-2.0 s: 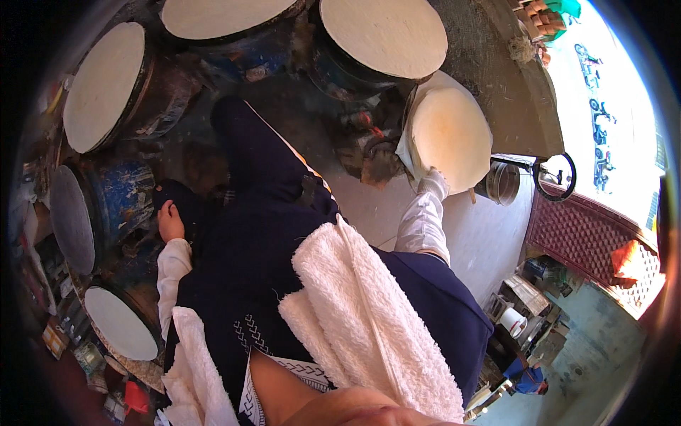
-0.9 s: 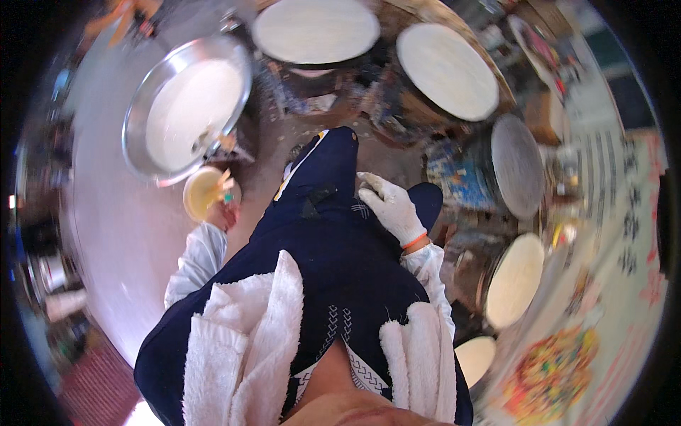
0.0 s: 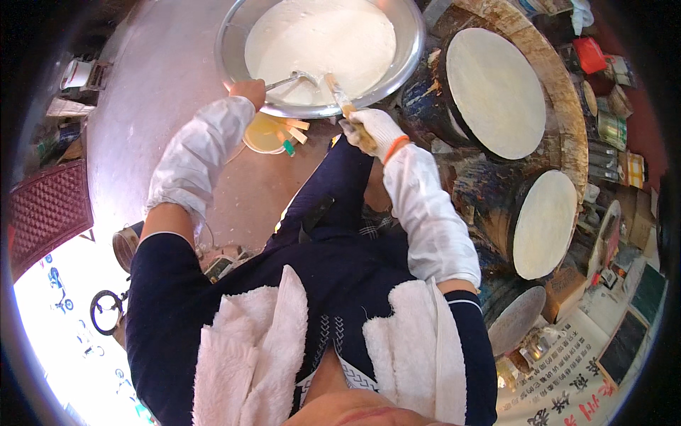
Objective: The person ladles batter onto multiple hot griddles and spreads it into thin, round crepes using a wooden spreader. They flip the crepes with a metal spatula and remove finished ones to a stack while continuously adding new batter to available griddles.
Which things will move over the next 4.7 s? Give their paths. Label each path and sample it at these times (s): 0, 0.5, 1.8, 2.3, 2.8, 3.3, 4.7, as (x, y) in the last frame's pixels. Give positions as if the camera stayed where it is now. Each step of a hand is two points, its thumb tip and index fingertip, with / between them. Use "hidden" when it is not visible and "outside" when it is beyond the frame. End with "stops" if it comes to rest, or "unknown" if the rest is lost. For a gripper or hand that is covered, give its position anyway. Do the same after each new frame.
metal ladle: (287, 81) (265, 71) (305, 25) (290, 80) (540, 270) (526, 363) (461, 241)
long wooden spreader: (347, 109) (370, 92) (350, 83) (377, 81) (504, 301) (482, 356) (476, 348)
left hand: (257, 96)/(251, 94) (230, 95)/(227, 94) (303, 66)/(317, 58) (267, 90)/(293, 97) (527, 285)/(522, 282) (517, 357)/(512, 356) (431, 239)/(424, 233)
right hand: (353, 116)/(345, 118) (393, 131)/(389, 114) (326, 111)/(328, 78) (397, 177)/(406, 143) (472, 337)/(485, 331) (474, 372)/(481, 370) (462, 349)/(466, 354)

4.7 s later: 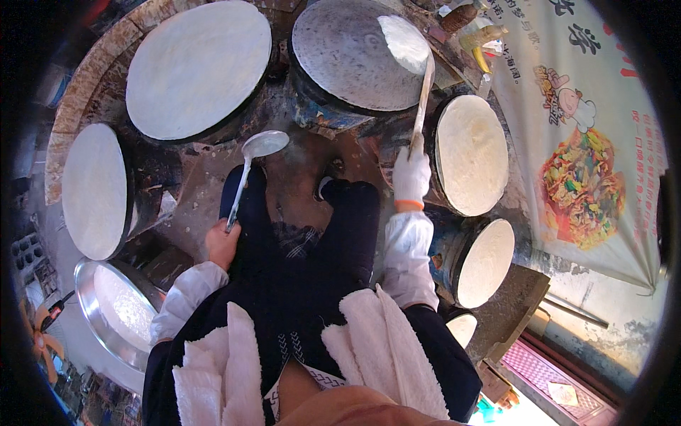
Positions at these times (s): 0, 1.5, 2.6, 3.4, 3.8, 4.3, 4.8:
metal ladle: (248, 165) (262, 163) (242, 170) (238, 165) (226, 166) (227, 163) (239, 158)
long wooden spreader: (422, 101) (372, 49) (350, 53) (309, 67) (303, 84) (342, 107) (351, 123)
left hand: (236, 223)/(234, 229) (245, 211)/(244, 207) (235, 221)/(232, 217) (232, 217)/(232, 213) (225, 221)/(225, 215) (226, 218)/(227, 212) (234, 212)/(234, 207)
right hand: (405, 144)/(419, 131) (389, 78)/(392, 67) (382, 84)/(379, 72) (306, 97)/(305, 93) (292, 113)/(294, 103) (329, 122)/(320, 126) (345, 158)/(341, 157)

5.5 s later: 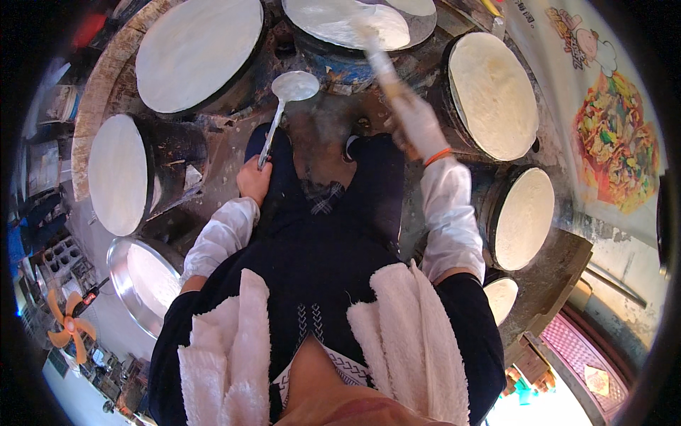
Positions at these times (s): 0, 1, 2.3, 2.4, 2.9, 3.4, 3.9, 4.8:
metal ladle: (279, 112) (283, 110) (318, 7) (328, 24) (289, 26) (245, 16) (218, 15) (348, 151)
long wooden spreader: (385, 75) (433, 19) (432, 48) (375, 61) (336, 46) (346, 23) (369, 56) (414, 167)
left hand: (267, 163)/(266, 159) (270, 161)/(268, 157) (320, 26)/(320, 39) (333, 42)/(334, 55) (280, 28)/(302, 31) (246, 8)/(258, 13) outside (327, 161)/(348, 166)
right hand: (399, 99)/(399, 85) (414, 36)/(417, 32) (419, 82)/(422, 69) (376, 81)/(378, 70) (348, 62)/(351, 46) (355, 55)/(362, 44) (386, 100)/(391, 80) (403, 209)/(388, 200)

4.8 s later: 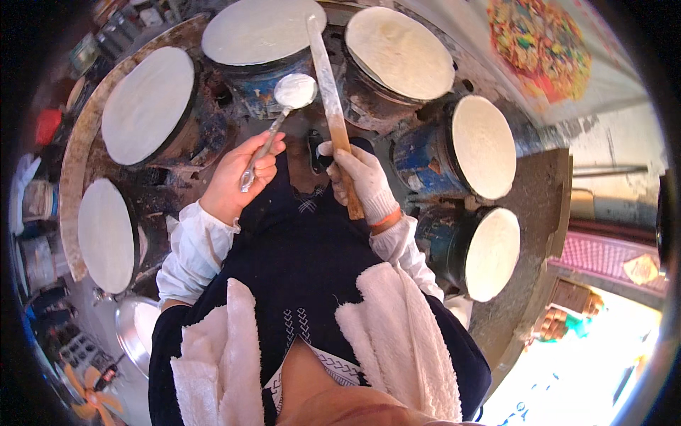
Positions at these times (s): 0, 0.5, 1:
metal ladle: (277, 122) (295, 88) (341, 80)
long wooden spreader: (333, 115) (362, 45) (509, 104)
thin round crepe: (399, 53) (410, 56) (486, 81)
left hand: (262, 135)/(282, 136) (280, 102)/(295, 106) (326, 92)/(338, 99)
right hand: (339, 151)/(326, 153) (372, 71)/(383, 69) (506, 101)/(505, 103)

